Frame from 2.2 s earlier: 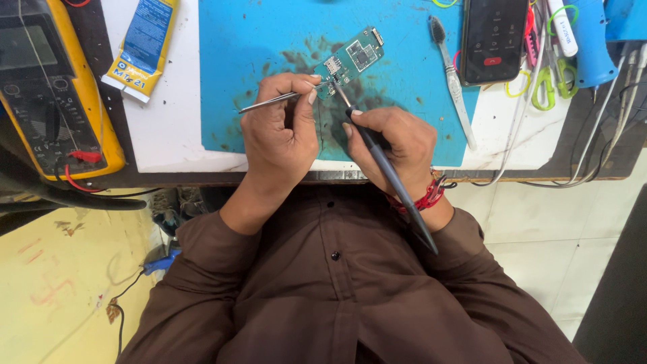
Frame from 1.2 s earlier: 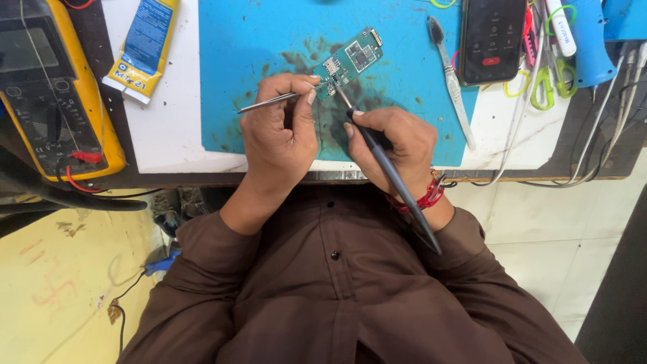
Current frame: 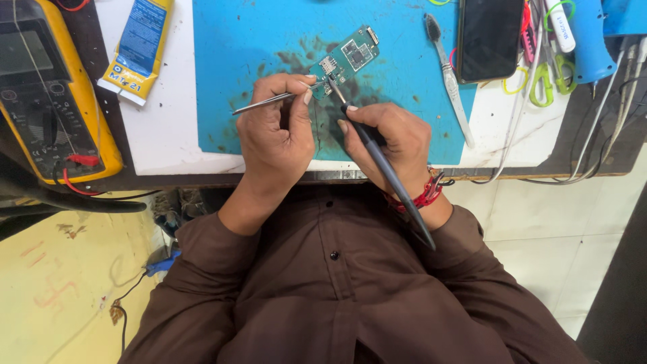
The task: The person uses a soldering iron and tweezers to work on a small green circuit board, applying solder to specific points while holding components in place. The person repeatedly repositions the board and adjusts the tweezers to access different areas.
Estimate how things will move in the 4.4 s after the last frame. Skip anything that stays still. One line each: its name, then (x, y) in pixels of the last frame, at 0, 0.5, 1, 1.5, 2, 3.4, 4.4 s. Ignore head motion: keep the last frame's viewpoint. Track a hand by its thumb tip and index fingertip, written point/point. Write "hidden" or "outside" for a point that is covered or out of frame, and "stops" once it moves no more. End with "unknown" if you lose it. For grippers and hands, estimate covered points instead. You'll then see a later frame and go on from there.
small green circuit board: (345, 60) (345, 60) (345, 60) (345, 60) (345, 60) (342, 71) (334, 70)
dark-handled soldering iron: (380, 161) (394, 163) (391, 162) (390, 166) (389, 170) (386, 138) (417, 164)
left hand: (305, 92)/(300, 86) (305, 92)/(301, 86) (305, 92)/(300, 85) (305, 91)/(299, 86) (305, 92)/(301, 86) (303, 114)/(297, 102) (311, 103)/(309, 88)
right hand: (344, 124)/(354, 113) (356, 122)/(366, 113) (353, 120)/(363, 114) (351, 127)/(358, 119) (348, 132)/(358, 121) (371, 108)/(364, 76) (388, 123)/(402, 105)

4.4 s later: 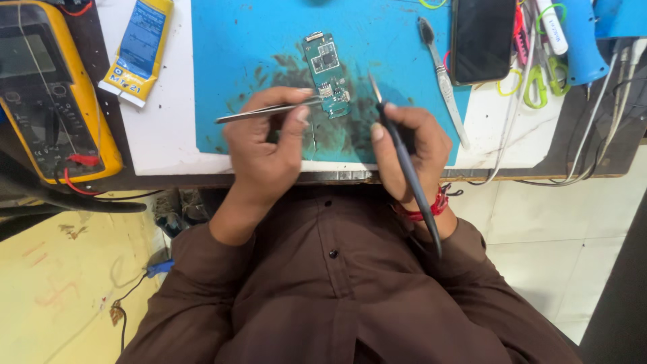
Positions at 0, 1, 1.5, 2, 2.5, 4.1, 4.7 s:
metal tweezers: (271, 110) (295, 111) stops
dark-handled soldering iron: (406, 164) (389, 173) stops
left hand: (301, 104)/(298, 89) (322, 102)/(321, 92) stops
right hand: (377, 123)/(391, 106) (356, 135)/(369, 129) stops

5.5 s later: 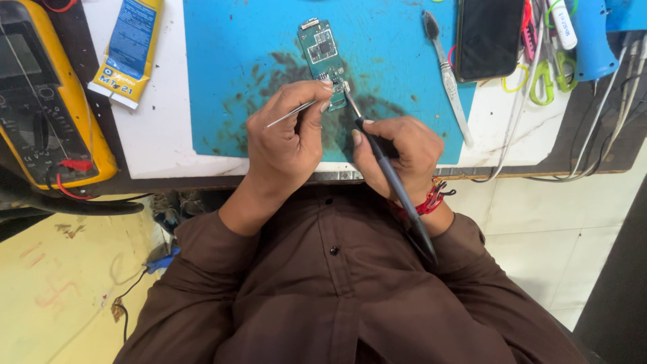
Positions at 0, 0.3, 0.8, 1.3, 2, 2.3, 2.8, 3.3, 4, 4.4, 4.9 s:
dark-handled soldering iron: (389, 173) (390, 171) (388, 172) (389, 168) (398, 166) (394, 167) (392, 165) (391, 164) stops
right hand: (358, 133)/(371, 127) (358, 132)/(371, 126) (356, 131)/(370, 125) (356, 131)/(370, 123) (360, 124)/(375, 114) (357, 125)/(371, 115) (354, 125)/(369, 116) (353, 124)/(370, 113) (355, 118)/(370, 104) stops

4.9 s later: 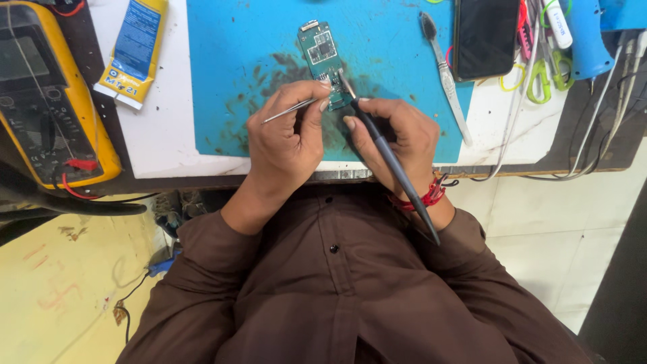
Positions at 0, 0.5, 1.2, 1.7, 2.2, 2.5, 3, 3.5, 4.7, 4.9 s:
metal tweezers: (297, 106) (255, 106) (221, 119) (264, 94) (247, 96) (259, 95) (286, 108) stops
dark-handled soldering iron: (390, 158) (387, 142) (351, 115) (380, 85) (404, 162) (393, 164) stops
left hand: (324, 98)/(321, 87) (291, 94)/(282, 84) (247, 108)/(231, 95) (292, 90)/(288, 76) (284, 86)/(276, 73) (285, 83)/(277, 73) (312, 98)/(308, 94) stops
right hand: (351, 119)/(366, 103) (350, 103)/(359, 75) (326, 72)/(334, 51) (361, 51)/(383, 21) (369, 123)/(381, 105) (360, 126)/(372, 113) (358, 126)/(370, 117) (358, 126)/(369, 117) (355, 123)/(365, 113) (355, 124)/(366, 113)

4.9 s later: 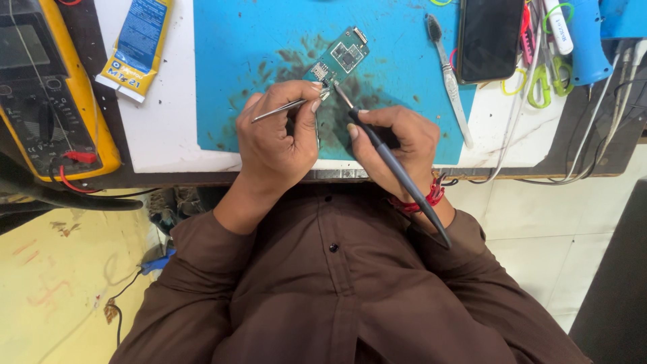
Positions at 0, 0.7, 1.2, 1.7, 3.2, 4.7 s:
metal tweezers: (288, 105) (280, 104) (280, 104) (279, 103) stops
dark-handled soldering iron: (391, 163) (393, 162) (391, 168) (388, 169) (383, 170) (382, 172)
right hand: (355, 125)/(367, 114) (356, 126)/(366, 114) (352, 134)/(362, 122) (348, 136)/(359, 124) (343, 140)/(355, 127) (343, 142)/(355, 129)

